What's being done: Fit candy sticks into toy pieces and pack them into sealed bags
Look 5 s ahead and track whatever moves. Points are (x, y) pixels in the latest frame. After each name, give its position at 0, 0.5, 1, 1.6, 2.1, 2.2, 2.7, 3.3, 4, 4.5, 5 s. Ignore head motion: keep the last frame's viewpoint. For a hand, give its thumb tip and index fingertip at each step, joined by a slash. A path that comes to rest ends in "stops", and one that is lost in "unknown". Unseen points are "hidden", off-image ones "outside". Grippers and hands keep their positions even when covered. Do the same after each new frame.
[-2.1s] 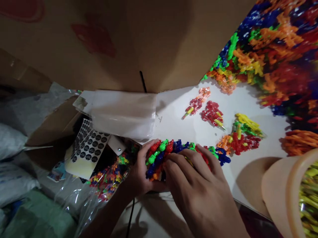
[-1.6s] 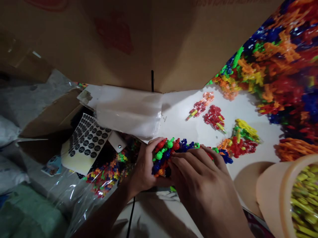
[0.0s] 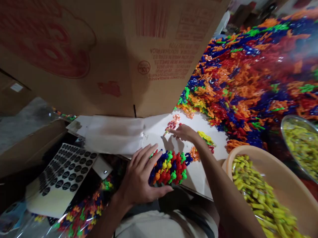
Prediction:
tray of multicolored toy candy sticks: (166, 168) (171, 163) (170, 167) (169, 166) (167, 163) (167, 161) (165, 158) (168, 162) (166, 164) (178, 165) (171, 162)
red toy candy stick: (170, 126) (170, 133) (200, 162) (182, 165) hidden hidden hidden hidden hidden hidden hidden
red toy candy stick: (183, 132) (183, 132) (183, 132) (183, 132) (183, 132) (183, 132) (184, 140) (181, 171) (182, 172) hidden hidden
left hand: (168, 189)/(159, 152) (181, 177)/(174, 152) (187, 190)/(195, 159) (185, 181)/(192, 160) (187, 170)/(187, 168) (186, 170)/(186, 168) (184, 166)/(183, 164) (189, 170)/(187, 164) (163, 182)/(145, 147) (168, 193)/(155, 145) (165, 189)/(162, 146)
right hand: (172, 129)/(178, 138) (172, 138)/(175, 137) (189, 164)/(190, 171) (180, 170)/(176, 169) (183, 166)/(180, 165) (188, 156)/(186, 154) (188, 152)/(189, 151) (180, 177)/(174, 172) (179, 178)/(177, 181) (200, 186)/(206, 163) (161, 170)/(168, 145)

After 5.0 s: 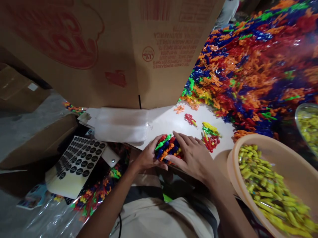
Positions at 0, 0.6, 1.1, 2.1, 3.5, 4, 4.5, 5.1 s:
tray of multicolored toy candy sticks: (175, 149) (174, 150) (171, 151) (165, 156) (145, 157) stops
sheet of round black stickers: (77, 166) (77, 166) (77, 166) (77, 166) (77, 166) (79, 161) (66, 177) (63, 187)
left hand: (170, 172)/(166, 136) (167, 161)/(163, 136) (164, 153)/(162, 137) (163, 153)/(163, 135) (131, 168)/(132, 158) (56, 181)/(59, 180) (50, 192)/(56, 187) (45, 213)/(55, 206)
right hand: (165, 155)/(171, 133) (175, 153)/(169, 148) (173, 152)/(170, 152) (169, 154)/(170, 155) unknown

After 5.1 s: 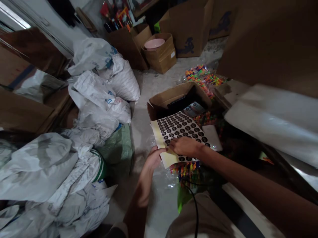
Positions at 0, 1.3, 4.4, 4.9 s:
left hand: (167, 142)/(168, 141) outside outside (309, 137)/(283, 160)
right hand: (174, 147)/(172, 149) outside outside outside

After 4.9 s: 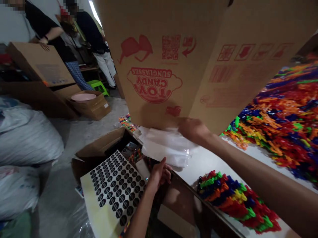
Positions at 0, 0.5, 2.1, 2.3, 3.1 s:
clear plastic bag: (166, 142) (175, 111) outside outside outside
left hand: (168, 154)/(170, 169) (169, 153)/(167, 167) (125, 218)/outside (140, 232)/outside (159, 185)/(161, 176)
right hand: (180, 131)/(183, 130) (204, 92)/(200, 96) (177, 222)/(177, 216) (162, 235)/(164, 204) (166, 186)/(161, 182)

